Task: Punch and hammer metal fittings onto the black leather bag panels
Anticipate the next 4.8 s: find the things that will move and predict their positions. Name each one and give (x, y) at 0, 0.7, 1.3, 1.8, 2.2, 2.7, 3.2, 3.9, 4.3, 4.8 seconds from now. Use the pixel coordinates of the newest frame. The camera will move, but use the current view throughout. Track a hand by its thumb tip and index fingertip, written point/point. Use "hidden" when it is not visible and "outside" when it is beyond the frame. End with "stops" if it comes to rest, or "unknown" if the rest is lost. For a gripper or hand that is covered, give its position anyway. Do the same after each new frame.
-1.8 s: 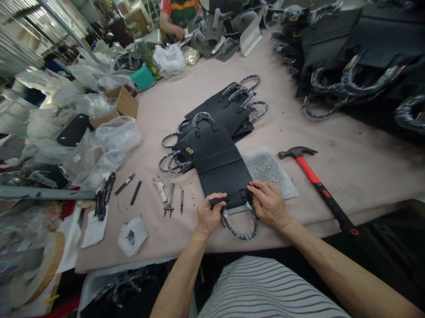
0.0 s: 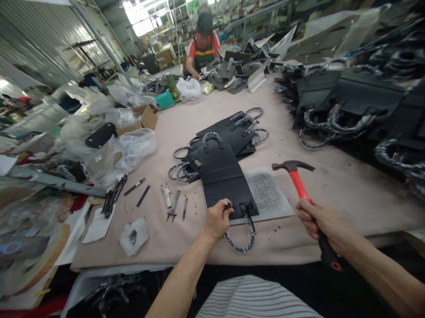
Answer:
claw hammer with red and black handle: (304, 199) (268, 221) (290, 197) (300, 201) stops
flat dark metal punch: (228, 204) (228, 206) (228, 205) (225, 206) (219, 205) (209, 197) (222, 204) (222, 204) (224, 205) (231, 204)
left hand: (229, 207)/(233, 206) (229, 208)/(232, 208) (230, 208)/(232, 207) (228, 209)/(231, 206) (226, 208)/(228, 205) (219, 201)/(219, 200) (227, 206)/(229, 204) (228, 205)/(230, 203) (229, 205)/(232, 204) (233, 206)/(237, 204)
right hand: (300, 198)/(303, 209) (277, 231)/(290, 239) (289, 205)/(299, 220) (251, 206)/(248, 196) (245, 208)/(241, 199) (245, 208)/(241, 199) (246, 208)/(241, 199) (245, 208)/(240, 199) (245, 208)/(240, 199) (290, 203)/(293, 198)

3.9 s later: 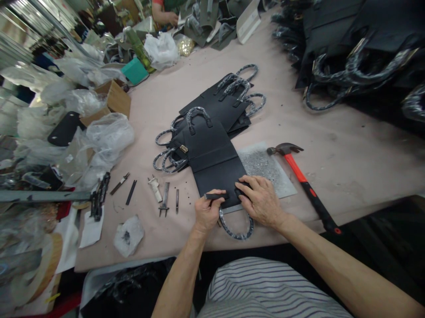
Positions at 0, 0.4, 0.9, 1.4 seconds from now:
flat dark metal punch: (214, 196) (217, 197) (225, 195) (227, 194)
right hand: (241, 196)/(235, 186) (241, 196)/(234, 186) (291, 184)/(294, 177) (303, 177)/(309, 184)

